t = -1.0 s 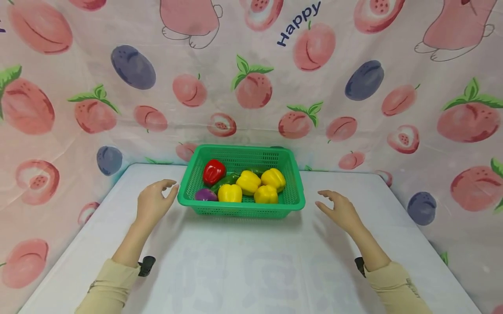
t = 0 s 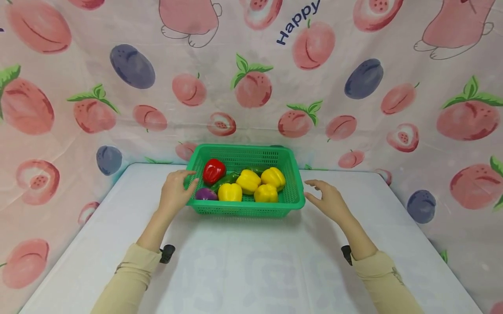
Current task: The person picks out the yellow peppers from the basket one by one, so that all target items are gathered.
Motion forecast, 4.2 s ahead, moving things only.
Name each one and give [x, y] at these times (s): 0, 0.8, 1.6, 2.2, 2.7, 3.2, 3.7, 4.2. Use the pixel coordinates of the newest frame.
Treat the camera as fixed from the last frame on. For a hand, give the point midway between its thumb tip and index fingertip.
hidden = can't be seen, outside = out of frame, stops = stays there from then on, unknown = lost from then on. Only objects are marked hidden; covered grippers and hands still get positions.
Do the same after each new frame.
right hand: [307, 188] [289, 187] [271, 188] [262, 189] [259, 192] stops

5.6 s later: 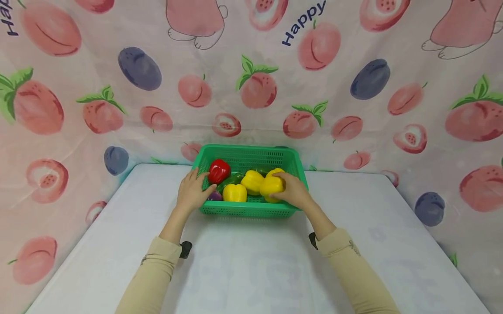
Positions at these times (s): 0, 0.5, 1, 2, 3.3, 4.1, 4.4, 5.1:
yellow bell pepper: [272, 188] [274, 184] [277, 183] [296, 183] [322, 182] [329, 180] [326, 179] [321, 176]
right hand: [272, 185] [276, 182] [281, 179] [300, 183] [326, 183] [333, 177] [330, 176] [324, 174]

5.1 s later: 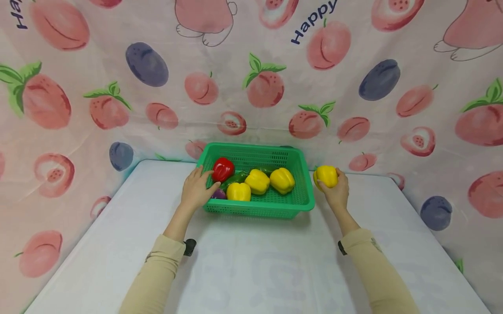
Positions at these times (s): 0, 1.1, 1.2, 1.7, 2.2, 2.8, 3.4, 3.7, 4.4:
right hand: [329, 175] [323, 180] [323, 180] [324, 181] [322, 181] [325, 179] [324, 175] [323, 173] [312, 165]

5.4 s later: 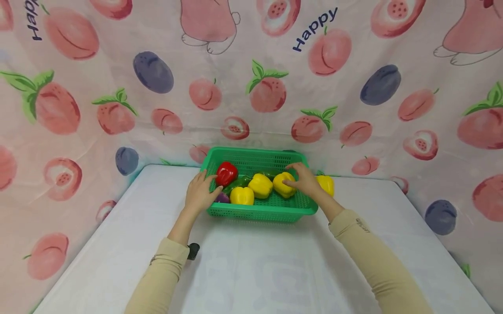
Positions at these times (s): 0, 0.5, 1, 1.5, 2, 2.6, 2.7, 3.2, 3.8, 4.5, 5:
yellow bell pepper: [284, 184] [284, 184] [284, 185] [282, 183] [282, 184] [281, 183] [281, 183] [281, 178] [280, 171] [281, 172] [284, 173]
right hand: [285, 175] [280, 178] [279, 180] [279, 183] [281, 184] [280, 182] [280, 181] [280, 176] [281, 168] stops

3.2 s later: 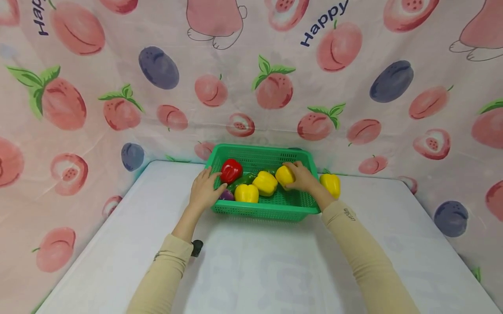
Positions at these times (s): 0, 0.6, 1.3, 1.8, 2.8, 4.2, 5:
yellow bell pepper: [286, 176] [285, 170] [286, 170] [289, 172] [301, 177] [338, 182] [352, 186]
right hand: [285, 174] [286, 166] [286, 167] [289, 168] [302, 175] [337, 179] [350, 184]

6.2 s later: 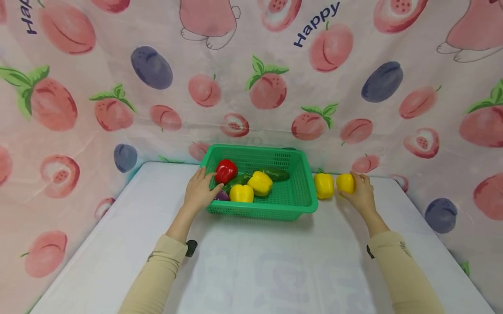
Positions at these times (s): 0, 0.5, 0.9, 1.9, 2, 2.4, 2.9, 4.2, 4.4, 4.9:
right hand: [347, 181] [345, 181] [345, 183] [343, 183] [343, 184] [344, 184] [344, 184] [324, 170] [315, 171] [293, 175]

